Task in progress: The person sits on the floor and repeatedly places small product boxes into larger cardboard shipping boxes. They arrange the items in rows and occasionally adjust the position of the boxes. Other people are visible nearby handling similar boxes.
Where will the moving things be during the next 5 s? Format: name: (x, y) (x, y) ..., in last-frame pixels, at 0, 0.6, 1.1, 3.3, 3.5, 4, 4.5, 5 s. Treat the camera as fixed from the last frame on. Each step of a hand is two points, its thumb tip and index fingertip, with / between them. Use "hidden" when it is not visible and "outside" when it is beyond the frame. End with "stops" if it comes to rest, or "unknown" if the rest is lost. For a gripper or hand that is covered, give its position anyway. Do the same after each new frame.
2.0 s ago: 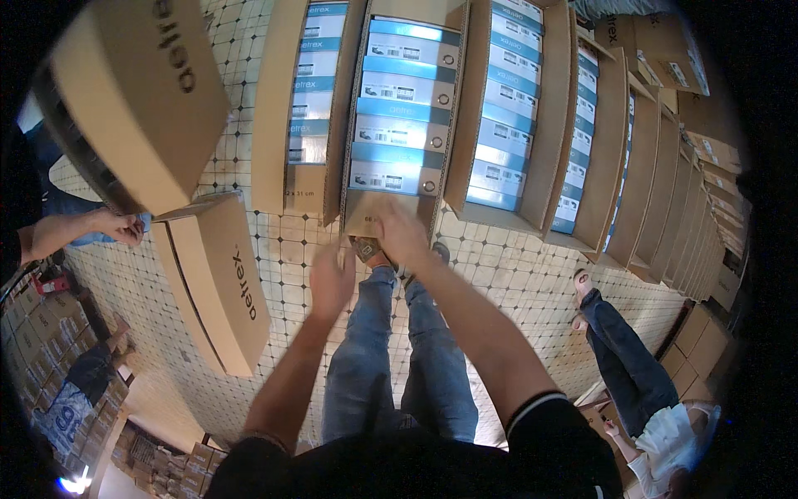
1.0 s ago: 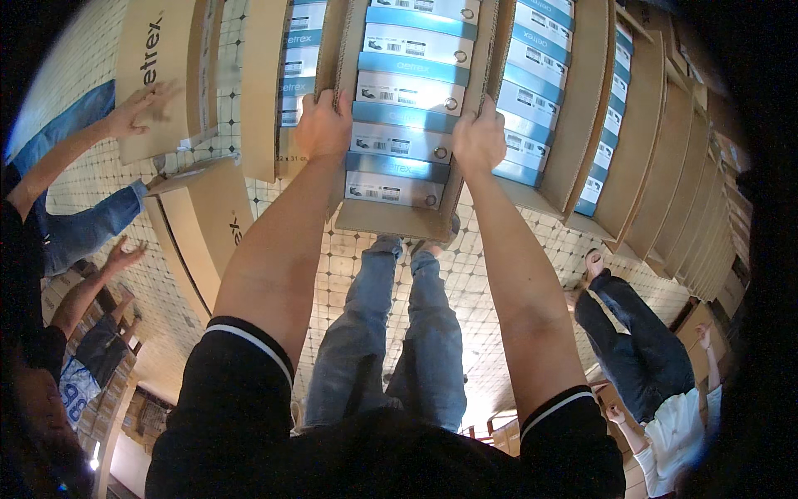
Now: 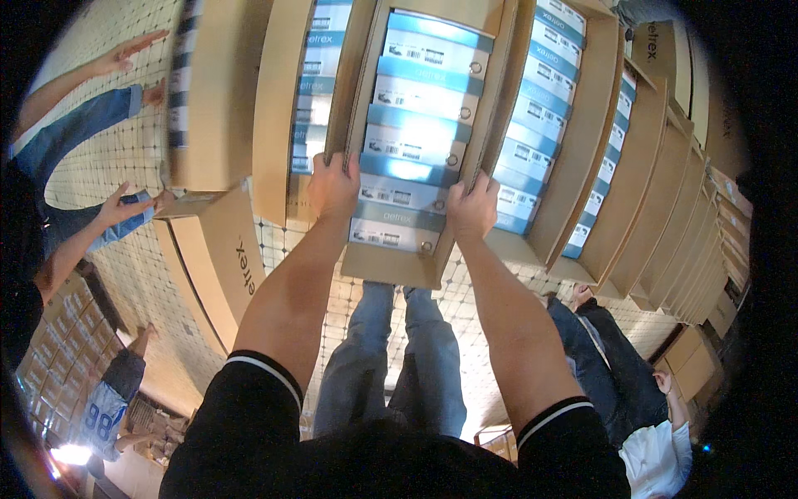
open cardboard carton of shoe boxes: (415, 135) (428, 118) (420, 92) (399, 104) stops
open cardboard carton of shoe boxes: (314, 94) (314, 94) (314, 94) (340, 88) (324, 62) (321, 6) (320, 23) (311, 76)
left hand: (355, 155)/(342, 160) (370, 73)/(356, 83) (372, 81)/(362, 91) (259, 223)/(256, 209) (217, 187)/(216, 180) unknown
right hand: (461, 185)/(478, 172) (456, 191)/(477, 175) (466, 10)/(440, 20) (338, 233)/(342, 246) (352, 207)/(371, 225) unknown

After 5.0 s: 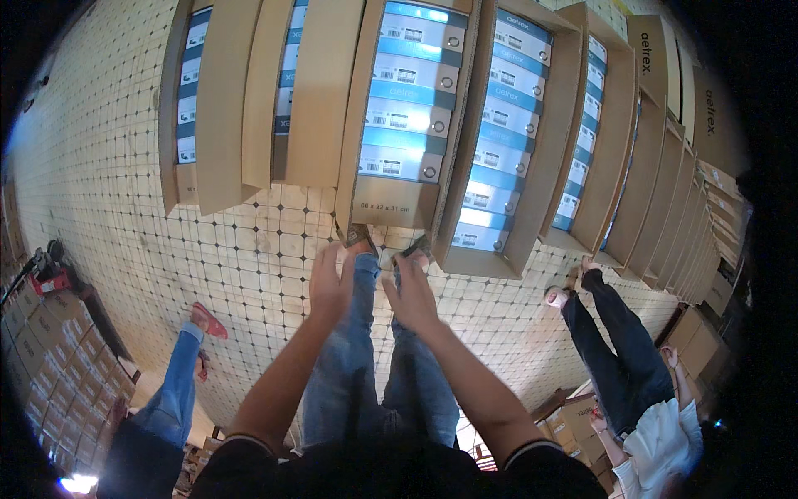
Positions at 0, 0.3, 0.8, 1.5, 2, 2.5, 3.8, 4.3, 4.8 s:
open cardboard carton of shoe boxes: (407, 100) (409, 104) (397, 136) (403, 124) (407, 105) (404, 93) (401, 59) (392, 78) (392, 85)
open cardboard carton of shoe boxes: (289, 81) (289, 81) (289, 81) (289, 81) (289, 81) (289, 81) (289, 81) (289, 81) (300, 63)
left hand: (353, 255)/(341, 238) (381, 134)/(360, 99) (352, 144)/(347, 107) (362, 145)/(350, 108) (382, 51)/(356, 34) (357, 57)/(346, 38) (359, 61)/(351, 44) (354, 81)/(342, 65) (252, 190)/(246, 165)
right hand: (387, 278)/(401, 250) (384, 202)/(398, 179) (430, 201)/(453, 182) (465, 134)/(485, 126) (466, 141)/(487, 128) (462, 142)/(485, 129) (353, 178)/(363, 190) (298, 269)/(308, 249) (312, 197)/(318, 173)

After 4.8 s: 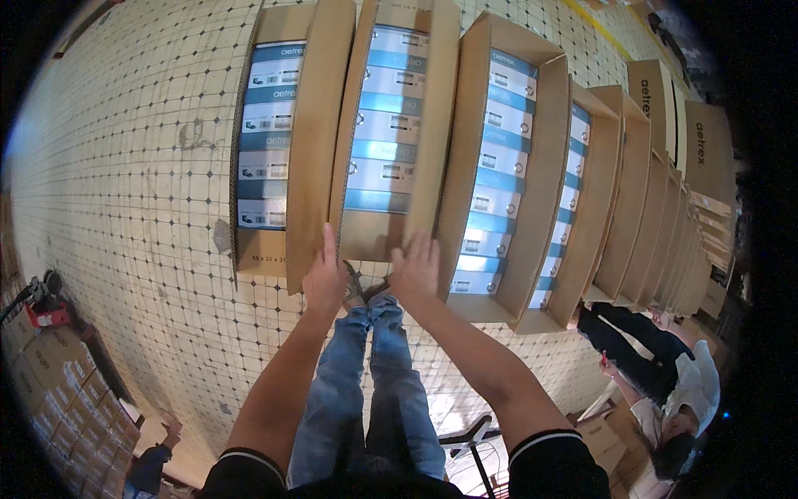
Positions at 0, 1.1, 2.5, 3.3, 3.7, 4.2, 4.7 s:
open cardboard carton of shoe boxes: (389, 131) (414, 81) (398, 130) (393, 164) (397, 159) (395, 142) (398, 126)
left hand: (340, 263)/(331, 235) outside (349, 231)/(330, 205) (343, 241)/(329, 217) (384, 94)/(358, 80) (344, 99)/(327, 103) (342, 103)/(327, 105)
right hand: (399, 271)/(405, 247) outside (368, 235)/(384, 209) (446, 185)/(468, 162) (447, 194)/(465, 171) (449, 200)/(461, 184) (445, 206)/(459, 191)

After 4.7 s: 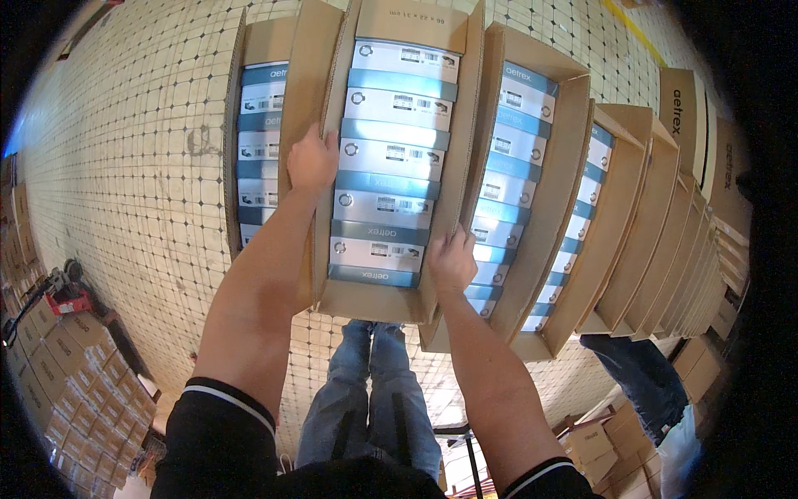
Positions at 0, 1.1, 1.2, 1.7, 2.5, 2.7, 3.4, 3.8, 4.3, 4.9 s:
open cardboard carton of shoe boxes: (390, 162) (391, 133) (395, 137) (391, 151) (389, 172) stops
open cardboard carton of shoe boxes: (268, 150) (268, 150) (268, 150) (268, 150) (291, 157) (306, 159) (266, 142) (268, 111) (246, 127) (263, 195)
left hand: (334, 133)/(320, 132) (338, 143)/(328, 143) (335, 140)/(325, 140) (337, 134)/(327, 132) (263, 304)/(240, 279) (259, 287)/(248, 270) (90, 86)/(97, 84) (104, 18)/(107, 23) (95, 41)/(107, 44) (250, 316)/(241, 294)
right hand: (440, 239)/(456, 223) outside outside (338, 403)/(333, 389) (290, 293)/(323, 275) (316, 305)/(331, 298) (201, 9)/outside outside outside (283, 344)/(280, 324)

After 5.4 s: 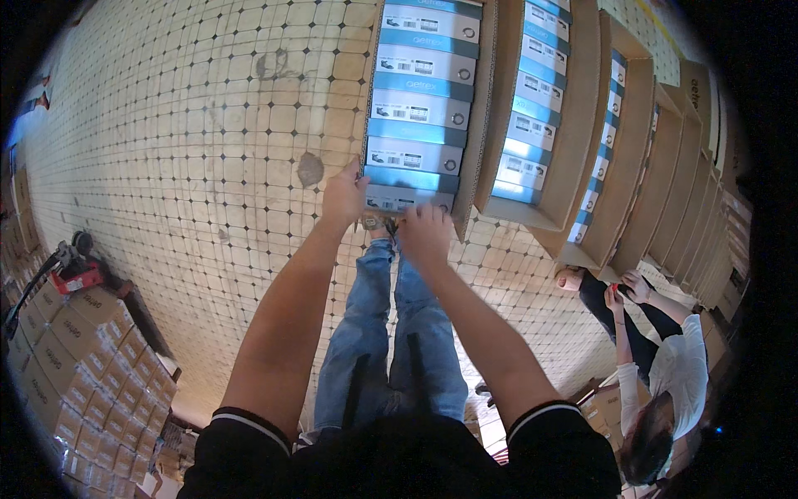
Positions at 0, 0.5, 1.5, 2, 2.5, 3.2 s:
open cardboard carton of shoe boxes: (421, 106) (420, 119) (424, 98) (428, 92) (438, 81) (430, 70)
left hand: (367, 179)/(361, 157) (373, 180)/(370, 154) (367, 181)/(364, 165) (375, 107)/(369, 110) (376, 115)/(365, 118) outside
right hand: (402, 224)/(410, 211) (464, 120)/(500, 101) (485, 130)/(512, 116) (481, 133)/(508, 119) (473, 136)/(500, 121) (469, 143)/(493, 129)

